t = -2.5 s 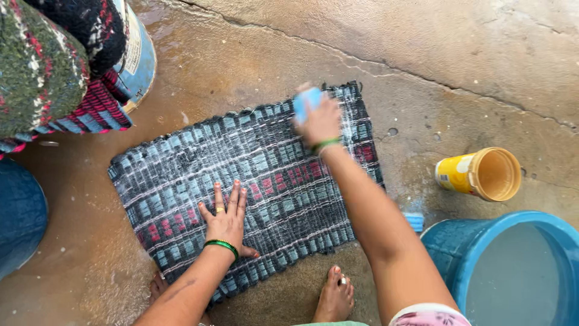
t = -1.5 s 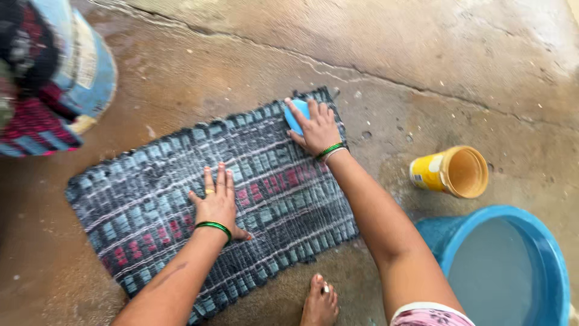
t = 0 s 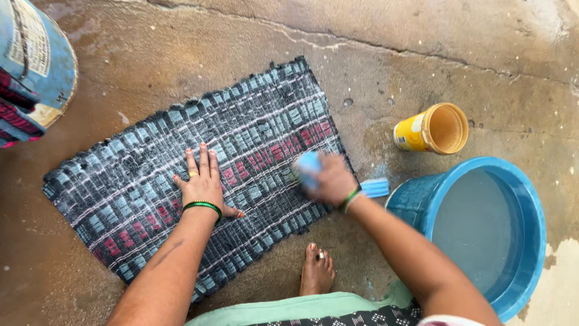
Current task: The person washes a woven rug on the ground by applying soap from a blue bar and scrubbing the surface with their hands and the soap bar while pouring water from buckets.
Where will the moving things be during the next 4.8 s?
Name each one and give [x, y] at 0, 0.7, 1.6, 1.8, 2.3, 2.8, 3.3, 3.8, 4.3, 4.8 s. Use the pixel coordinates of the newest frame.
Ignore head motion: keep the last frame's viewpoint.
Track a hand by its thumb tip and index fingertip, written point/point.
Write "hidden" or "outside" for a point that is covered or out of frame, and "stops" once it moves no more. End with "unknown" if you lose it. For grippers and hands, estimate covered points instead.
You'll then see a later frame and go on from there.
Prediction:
blue oval scrub brush: [308, 169] [332, 152] [338, 148] [287, 191] [277, 183] [276, 168] [271, 150] [264, 128] [263, 97] [265, 96]
right hand: [310, 184]/[301, 163] [322, 167]/[327, 144] [326, 157]/[336, 133] [296, 192]/[296, 172] [281, 191]/[271, 173] [280, 170]/[275, 149] [272, 154]/[264, 132] [265, 139]/[257, 116] [262, 106]/[267, 84] [257, 109]/[260, 87]

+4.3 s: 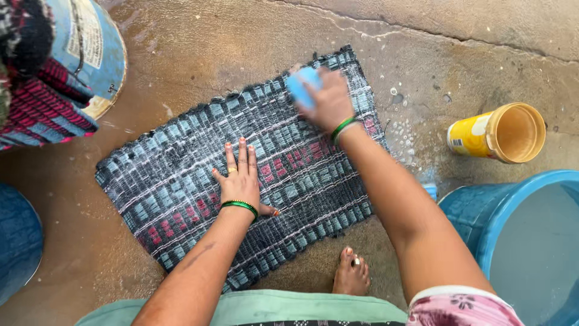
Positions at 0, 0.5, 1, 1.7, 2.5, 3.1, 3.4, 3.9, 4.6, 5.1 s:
dark striped woven rug: [246, 172] [246, 172] [246, 172] [246, 172] [246, 172] [246, 172] [246, 172] [258, 173] [320, 205] [206, 201]
blue oval scrub brush: [305, 87] [306, 86] [341, 100] [330, 147] [387, 165] [367, 218] [381, 259] [384, 264] stops
left hand: [277, 218]/[248, 146] [277, 218]/[249, 146] [277, 218]/[249, 147] [275, 218]/[247, 146] [277, 223]/[246, 150] [275, 217]/[249, 155] [231, 193]/[202, 156] [139, 166]/[105, 171] outside/[268, 301] [33, 313]/outside
right hand: [303, 97]/[310, 73] [298, 100]/[303, 77] [331, 115]/[337, 88] [323, 153]/[333, 129] [365, 165]/[385, 148] [358, 224]/[369, 192] [364, 239]/[380, 219] [361, 133]/[384, 114] [360, 115]/[345, 72] [391, 56]/[389, 52]

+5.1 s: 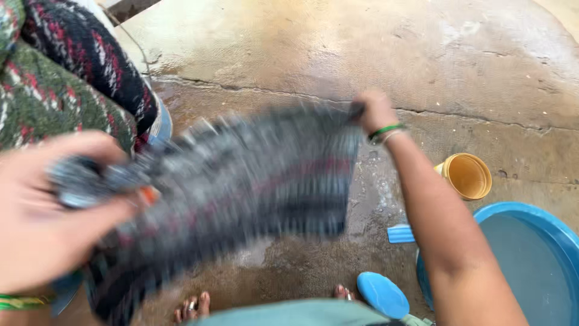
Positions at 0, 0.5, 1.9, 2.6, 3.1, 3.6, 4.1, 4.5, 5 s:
dark striped woven rug: [231, 190] [298, 138] [288, 154] stops
blue rectangular soap bar: [401, 234] [401, 234] [401, 234] [401, 234] [394, 211] [386, 192] [311, 172] [258, 195] [218, 186]
left hand: [149, 212]/[141, 185] [296, 259]/[299, 239] [274, 208]/[277, 201] [292, 251]/[288, 224] [297, 292]/[305, 264] [294, 293]/[302, 265] stops
right hand: [357, 109]/[355, 106] [432, 119]/[420, 99] [525, 242]/[512, 235] [418, 224]/[413, 221] [398, 208]/[398, 204] [385, 195]/[383, 187] [318, 183]/[310, 170] [281, 205]/[263, 188] [229, 200]/[221, 180]

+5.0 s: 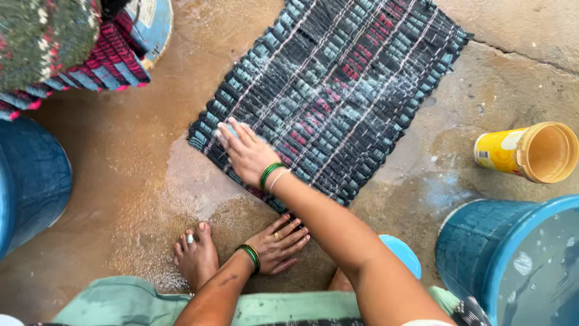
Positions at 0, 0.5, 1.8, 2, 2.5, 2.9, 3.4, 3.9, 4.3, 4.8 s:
dark striped woven rug: [327, 95] [327, 95] [323, 131] [316, 138] [314, 145] stops
blue rectangular soap bar: [230, 131] [310, 82] hidden hidden hidden hidden hidden [424, 94] [321, 165] [361, 181]
left hand: [296, 262]/[308, 238] [295, 261]/[305, 241] [308, 247]/[291, 243] [305, 263]/[289, 259] [306, 268]/[290, 259] [308, 268]/[294, 259] [310, 268]/[296, 259] [310, 269]/[296, 257] [309, 273]/[294, 259] [305, 267]/[290, 254]
right hand: [240, 149]/[235, 123] [224, 134]/[224, 108] [379, 120]/[388, 96] [389, 83]/[403, 68] [381, 65]/[397, 50] [274, 67]/[279, 37] [284, 39]/[305, 13] [372, 104]/[389, 89] [321, 184]/[316, 163] [341, 184]/[351, 161]

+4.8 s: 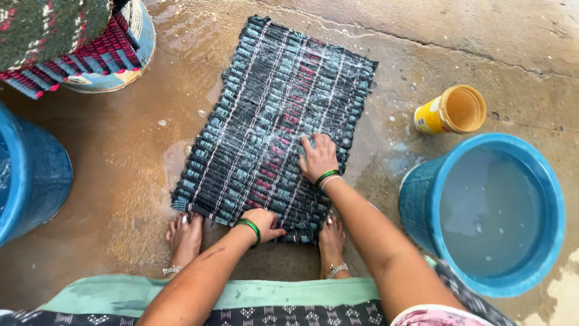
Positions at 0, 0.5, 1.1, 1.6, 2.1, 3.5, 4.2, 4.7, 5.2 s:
dark striped woven rug: [276, 131] [269, 142] [275, 123] [272, 110] [276, 106] [289, 132] [229, 160] stops
blue rectangular soap bar: [309, 141] hidden hidden hidden hidden [381, 186] stops
left hand: [283, 235]/[270, 230] [279, 241]/[269, 228] [274, 248]/[268, 237] [274, 243]/[267, 233] [274, 241]/[267, 232] [283, 215]/[282, 213] [26, 236]/[33, 227] [134, 184]/[128, 177] [188, 186]/[179, 177]
right hand: [300, 156]/[304, 134] [340, 176]/[350, 153] [333, 75]/[344, 53] [318, 64]/[326, 43] [319, 50]/[320, 46] [280, 202]/[272, 164] [277, 208]/[266, 167] unknown

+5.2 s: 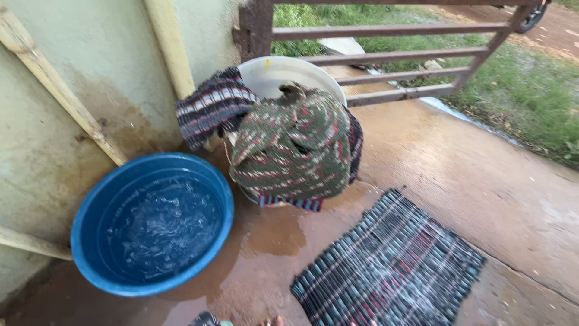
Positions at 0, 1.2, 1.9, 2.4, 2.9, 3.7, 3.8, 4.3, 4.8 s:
left hand: [272, 304]/[267, 292] outside outside/[300, 318] outside/[306, 313] outside/[306, 315] outside/[300, 324] stops

